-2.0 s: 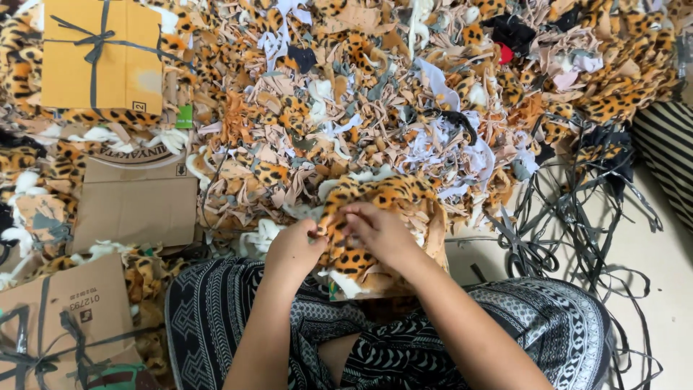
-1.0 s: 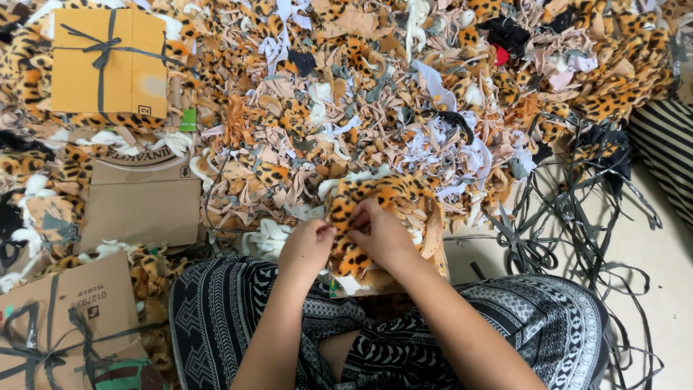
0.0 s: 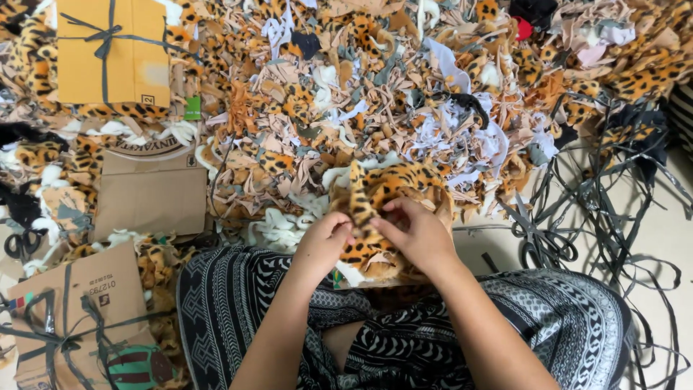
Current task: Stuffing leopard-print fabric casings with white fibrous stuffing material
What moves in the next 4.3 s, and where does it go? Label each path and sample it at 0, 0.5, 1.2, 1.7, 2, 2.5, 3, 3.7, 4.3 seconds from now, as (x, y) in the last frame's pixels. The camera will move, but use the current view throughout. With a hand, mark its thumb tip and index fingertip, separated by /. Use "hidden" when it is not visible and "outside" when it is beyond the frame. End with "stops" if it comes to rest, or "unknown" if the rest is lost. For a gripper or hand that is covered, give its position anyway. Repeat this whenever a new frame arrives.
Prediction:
narrow leopard-print fabric scrap: (363, 208) (381, 204) (366, 220) (365, 215) (364, 212) (397, 189) (380, 189) (371, 193) (364, 197)
left hand: (348, 229)/(353, 228) (371, 204)/(370, 206) (349, 221)/(343, 225) (349, 174)/(343, 177) (345, 174)/(343, 178) (390, 201)/(390, 180) (407, 223)/(410, 213) (386, 213)/(389, 182) (346, 87)/(336, 71)
right hand: (373, 226)/(383, 212) (377, 215)/(379, 206) (380, 220)/(380, 209) (375, 224)/(383, 213) (375, 222)/(379, 217) (437, 219)/(451, 199) (426, 206)/(420, 210) (371, 205)/(390, 181) (361, 76)/(370, 56)

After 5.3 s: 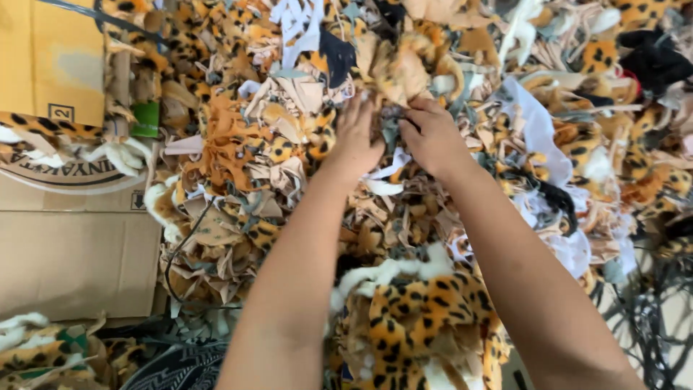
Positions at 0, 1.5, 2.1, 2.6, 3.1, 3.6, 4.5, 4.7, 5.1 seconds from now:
square leopard-print fabric piece: (398, 71) outside outside outside stops
white fibrous stuffing strip: (390, 271) (390, 271) (390, 271) (390, 271) (403, 262) (396, 222) (459, 228) (451, 246) (445, 256)
left hand: (385, 145)/(371, 102) outside/(403, 357) (420, 365)/(400, 311) (391, 315)/(373, 274) (374, 271)/(371, 251) (372, 250)/(368, 230) (473, 362)/(466, 311) (444, 303)/(438, 264) (446, 274)/(447, 243)
right hand: (399, 126)/(402, 115) (502, 348)/(516, 331) (429, 352)/(454, 304) (468, 352)/(478, 302) (467, 310)/(465, 281) (435, 255)/(427, 224) (484, 217)/(476, 205) (469, 258)/(455, 235) (462, 282)/(450, 253)

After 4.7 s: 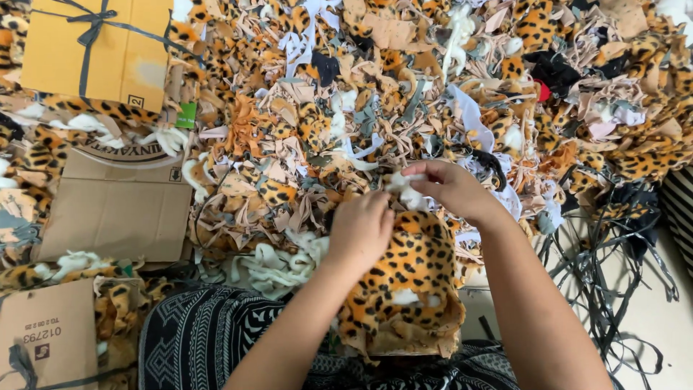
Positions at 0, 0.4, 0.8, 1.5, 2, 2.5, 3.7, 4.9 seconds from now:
white fibrous stuffing strip: (407, 191) (403, 197) (381, 191) (377, 201) (382, 202) (388, 206) hidden hidden
tan-backed leopard-print fabric piece: (390, 29) (390, 29) (390, 29) (390, 29) (390, 29) (390, 29) (390, 29) (387, 58)
left hand: (399, 217)/(395, 195) (398, 196)/(400, 179) (370, 184)/(375, 179) (374, 185)/(378, 178) (371, 234)/(371, 236) (378, 226)/(369, 218) (399, 257)/(388, 225) (385, 68)/(402, 86)
right hand: (414, 185)/(405, 173) (409, 200)/(400, 180) (366, 218)/(364, 213) (388, 239)/(378, 230) (382, 225)/(375, 220) (398, 194)/(390, 185) (397, 236)/(401, 207) (401, 95)/(392, 101)

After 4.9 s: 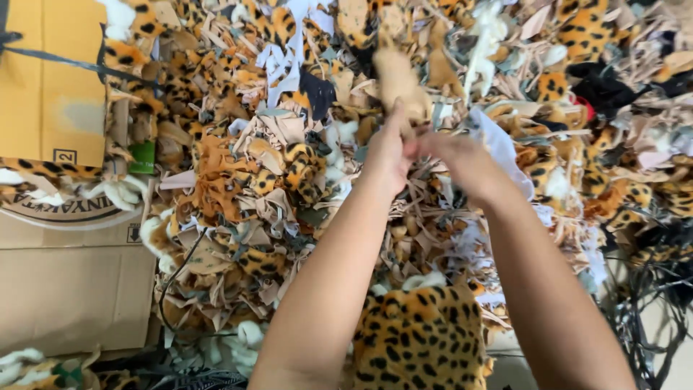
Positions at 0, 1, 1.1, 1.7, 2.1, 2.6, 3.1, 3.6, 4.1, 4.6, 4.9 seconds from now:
tan-backed leopard-print fabric piece: (401, 87) (447, 302) (445, 304) (418, 368) (416, 365) (420, 347) stops
large orange leopard-print fabric piece: outside outside outside outside outside outside outside outside outside (369, 57) (388, 79)
left hand: (398, 101)/(420, 122) (437, 369)/(418, 359) (431, 388)/(407, 365) outside outside (420, 158)/(418, 151) (368, 41)/(368, 29) (372, 57)/(369, 52) (371, 59)/(360, 36) (356, 78)/(364, 47) (367, 115)/(376, 69)
right hand: (420, 139)/(405, 140) (489, 315)/(501, 292) (495, 323)/(503, 307) outside outside/(420, 375) (415, 159)/(412, 131) (374, 49)/(371, 38) (400, 21)/(395, 14) outside (357, 94)/(372, 64) (373, 109)/(390, 70)

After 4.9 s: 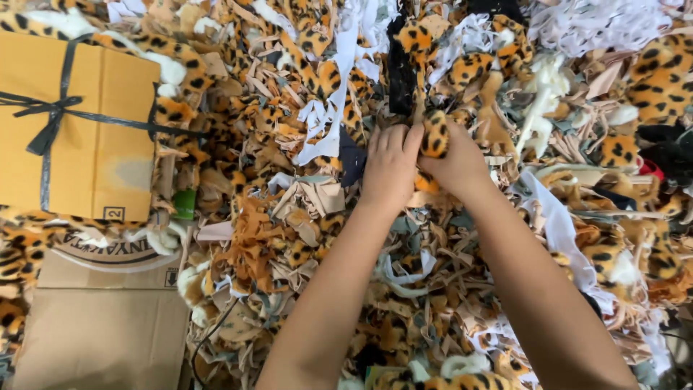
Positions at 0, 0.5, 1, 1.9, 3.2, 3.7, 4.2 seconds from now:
large orange leopard-print fabric piece: (434, 139) (398, 287) (456, 296) outside outside outside outside
left hand: (407, 166)/(421, 125) (362, 279)/(370, 235) (437, 314)/(451, 295) outside outside outside outside
right hand: (414, 164)/(435, 122) (479, 301)/(488, 242) (421, 239)/(433, 226) outside outside outside outside

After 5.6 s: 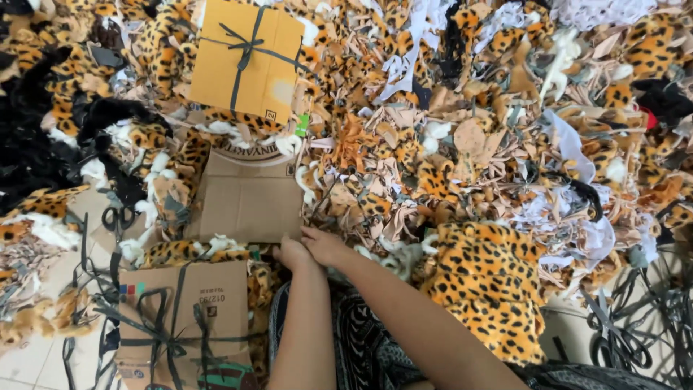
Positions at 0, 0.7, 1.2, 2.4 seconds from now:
brown cardboard sheet with round logo: (249, 195) (299, 174) (498, 295) (484, 293)
left hand: (283, 234)/(276, 245) (325, 255)/(313, 242) (441, 300)/(426, 281) (467, 309)/(448, 251)
right hand: (300, 236)/(297, 226) (401, 173)/(378, 161) (554, 267)/(550, 248) (481, 318)/(482, 272)

